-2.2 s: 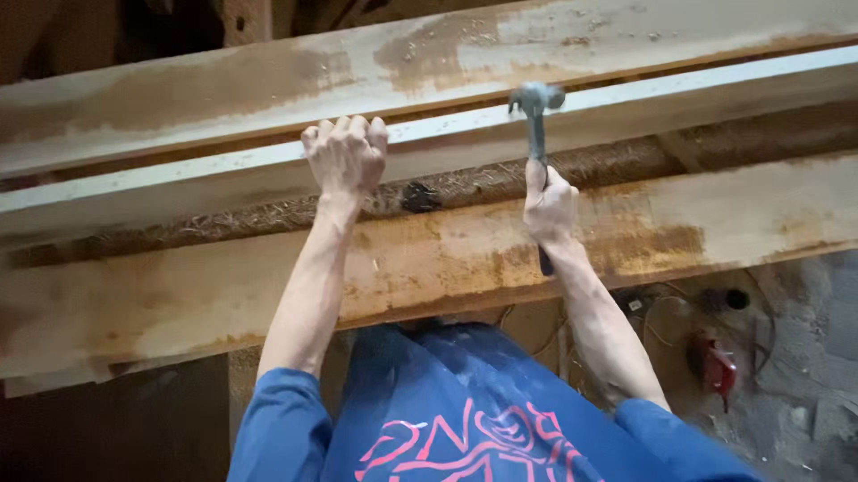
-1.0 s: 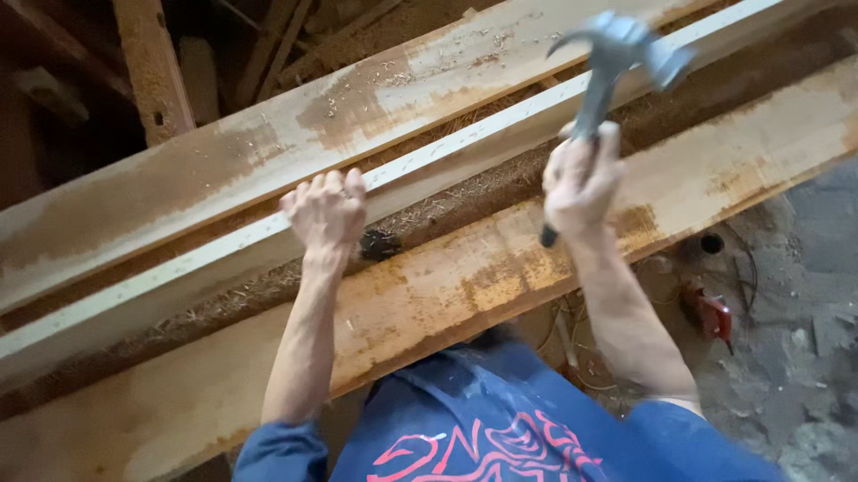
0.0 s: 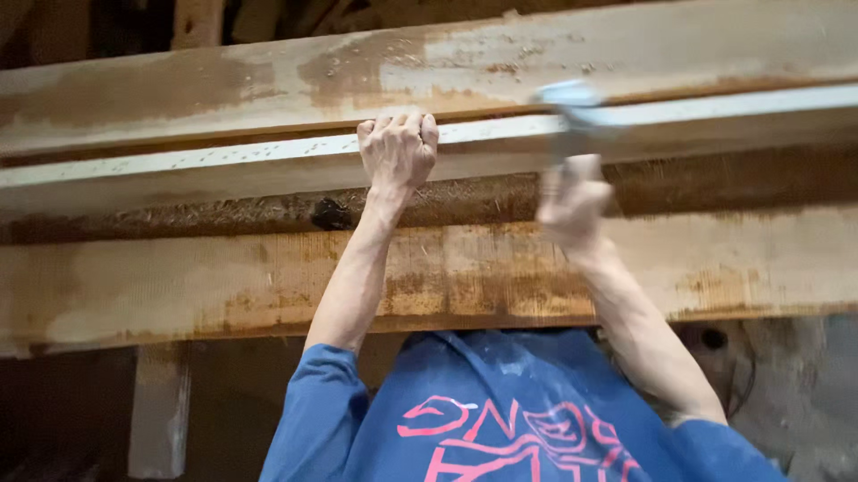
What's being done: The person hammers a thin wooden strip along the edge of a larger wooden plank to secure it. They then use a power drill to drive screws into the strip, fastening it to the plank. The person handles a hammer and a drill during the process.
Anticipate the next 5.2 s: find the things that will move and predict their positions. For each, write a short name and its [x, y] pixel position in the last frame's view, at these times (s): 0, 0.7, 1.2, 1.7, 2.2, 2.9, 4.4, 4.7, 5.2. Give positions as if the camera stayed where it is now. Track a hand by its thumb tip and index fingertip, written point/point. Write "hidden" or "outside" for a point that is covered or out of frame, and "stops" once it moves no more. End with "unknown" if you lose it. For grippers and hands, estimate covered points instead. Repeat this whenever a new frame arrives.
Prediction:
claw hammer with dark handle: [570, 145] [621, 122] [725, 114] [823, 110] [795, 130] [809, 117] outside outside outside
left hand: [427, 117]/[420, 125] [435, 113]/[424, 124] [488, 107]/[470, 118] [488, 108]/[470, 123] [490, 106]/[473, 117] [661, 89]/[631, 101] [718, 79]/[681, 91] [797, 73]/[753, 92] [817, 65]/[773, 81]
right hand: [551, 163]/[549, 165] [611, 159]/[605, 171] [690, 151]/[675, 161] [741, 148]/[719, 156] [739, 152]/[722, 158] [808, 135]/[794, 150] outside outside outside

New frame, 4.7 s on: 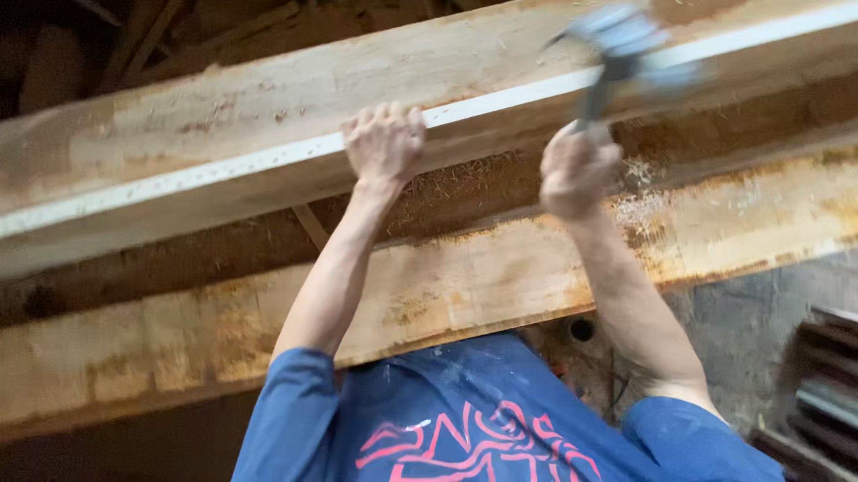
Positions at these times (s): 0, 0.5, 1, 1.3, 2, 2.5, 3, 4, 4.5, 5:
claw hammer with dark handle: [595, 99] [514, 131] [497, 137] [670, 54] [572, 110] [614, 92] [527, 125] [562, 120] [594, 97] [801, 2]
left hand: [411, 110]/[397, 128] [419, 102]/[408, 117] [419, 110]/[411, 118] [419, 105]/[409, 115] [418, 103]/[409, 109] [418, 106]/[408, 112] [419, 108]/[410, 112] [440, 97]/[424, 106] [514, 80]/[497, 84] [574, 54]/[553, 71]
right hand: [587, 138]/[557, 152] [530, 141]/[526, 162] [497, 146]/[500, 161] [630, 115]/[608, 115] [569, 138]/[565, 156] [599, 123]/[586, 143] [520, 151]/[523, 176] [559, 140]/[552, 164] [603, 119]/[597, 137] [836, 18]/[781, 54]

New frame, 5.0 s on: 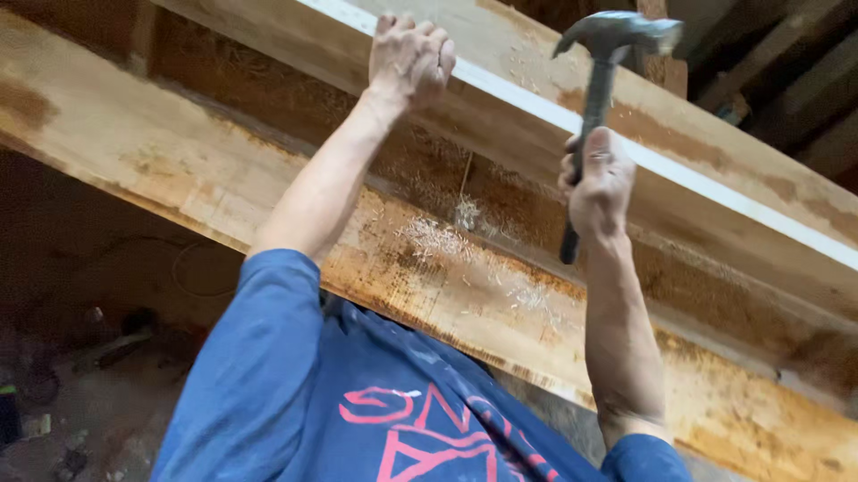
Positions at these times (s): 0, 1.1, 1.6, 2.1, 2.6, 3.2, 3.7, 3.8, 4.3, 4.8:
claw hammer with dark handle: [595, 104] [480, 75] [529, 135] [511, 127] [573, 151] [683, 157] [764, 182] [678, 204] [577, 158] [596, 182]
left hand: [447, 46]/[434, 56] [422, 9]/[431, 22] [463, 53]/[453, 58] [462, 57]/[451, 62] [460, 59]/[450, 62] [469, 55]/[455, 62] [511, 79]/[493, 84] [510, 79]/[493, 83] [508, 83]/[494, 84] [530, 87]/[509, 91]
right hand: [604, 134]/[572, 153] [479, 97]/[468, 124] [524, 149]/[507, 175] [505, 138]/[496, 165] [558, 174]/[536, 194] [630, 195]/[599, 195] [678, 216]/[631, 213] [636, 202]/[600, 202] [560, 167]/[550, 183] [579, 184]/[562, 204]

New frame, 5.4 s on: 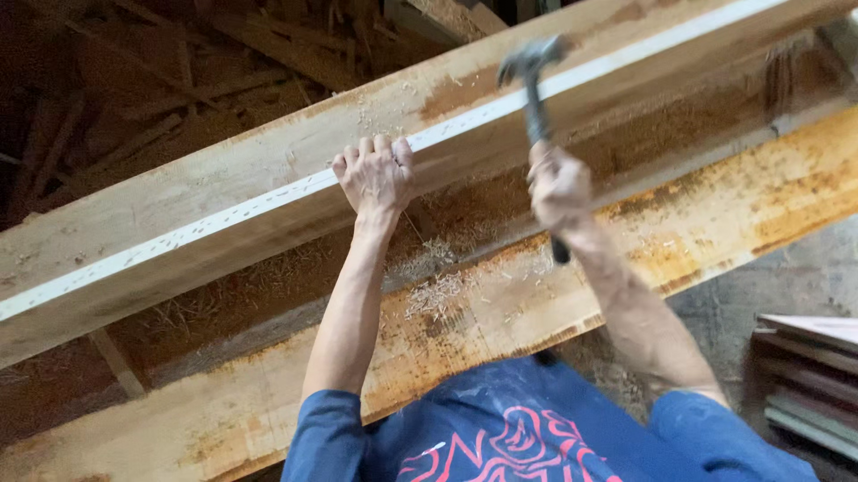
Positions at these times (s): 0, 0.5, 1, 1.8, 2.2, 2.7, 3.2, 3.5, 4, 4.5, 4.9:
claw hammer with dark handle: [538, 122] [567, 97] [557, 92] [559, 114] [582, 102] [567, 110] [584, 107] [648, 80] outside outside [677, 4]
left hand: [397, 143]/[384, 154] [404, 135]/[387, 150] [404, 133]/[386, 148] [467, 101]/[454, 121] [465, 101]/[454, 120] [461, 103]/[450, 116] [463, 102]/[455, 114] [462, 107]/[453, 120] [462, 105]/[453, 114] [467, 98]/[457, 121] [503, 82]/[494, 103]
right hand: [542, 157]/[533, 180] [571, 140]/[555, 169] [573, 139]/[555, 172] [579, 131]/[581, 163] [590, 123]/[597, 153] [576, 127]/[587, 159] [599, 130]/[597, 165] [631, 118]/[618, 143] [744, 28]/[713, 43] [789, 35]/[730, 47] [695, 27]/[666, 56]

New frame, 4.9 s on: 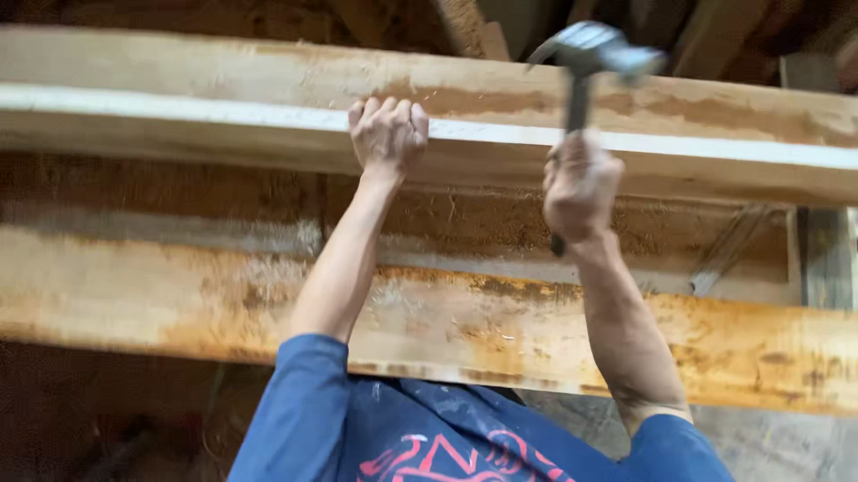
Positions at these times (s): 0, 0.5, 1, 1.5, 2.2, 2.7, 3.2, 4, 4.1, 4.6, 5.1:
claw hammer with dark handle: [576, 111] [591, 93] [588, 111] [633, 115] [550, 168] [584, 165] [610, 172] [740, 114] [624, 169] [639, 171] [660, 171]
left hand: [412, 105]/[406, 121] [409, 101]/[404, 121] [411, 105]/[406, 120] [413, 100]/[407, 114] [440, 103]/[428, 118] [491, 108]/[474, 122] [527, 115]/[508, 128] [525, 108]/[507, 121] [525, 111]/[507, 123] [554, 114]/[533, 127] [573, 117]/[550, 124]
right hand: [577, 143]/[557, 157] [586, 122]/[570, 132] [581, 145]/[566, 158] [607, 156]/[585, 169] [537, 170]/[535, 193] [574, 164]/[574, 189] [609, 175]/[604, 196] [702, 157]/[670, 169] [616, 172]/[614, 186] [630, 176]/[620, 196] [651, 178]/[642, 201]

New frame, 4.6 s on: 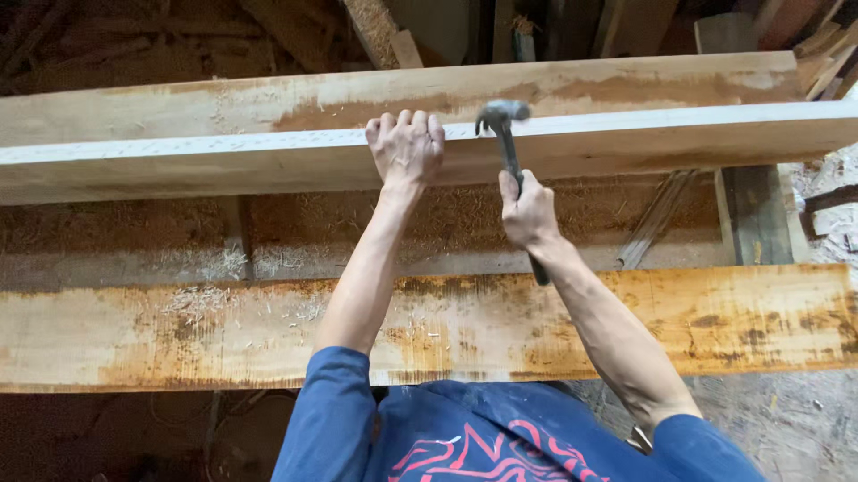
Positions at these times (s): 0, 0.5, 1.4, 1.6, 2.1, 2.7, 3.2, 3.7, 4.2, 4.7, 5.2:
claw hammer with dark handle: [511, 161] [529, 158] [577, 161] [637, 131] [690, 137] [712, 134] [715, 149] [756, 117] [735, 131] [724, 152] [825, 126]
left hand: [430, 117]/[420, 131] [448, 117]/[436, 126] [484, 119]/[470, 129] [486, 118]/[471, 127] [497, 120]/[480, 131] [507, 117]/[489, 125] [515, 120]/[496, 129] [576, 109]/[557, 116] [573, 112]/[553, 121] [567, 116]/[549, 126] [595, 112]/[569, 125]
right hand: [499, 167]/[503, 187] [518, 167]/[522, 189] [570, 170]/[565, 192] [633, 164]/[611, 187] [677, 176]/[648, 187] [684, 169]/[644, 173] [677, 176]/[647, 178] [746, 143]/[708, 165] [732, 151]/[705, 166] [724, 169]/[695, 198] [815, 151]/[775, 170]

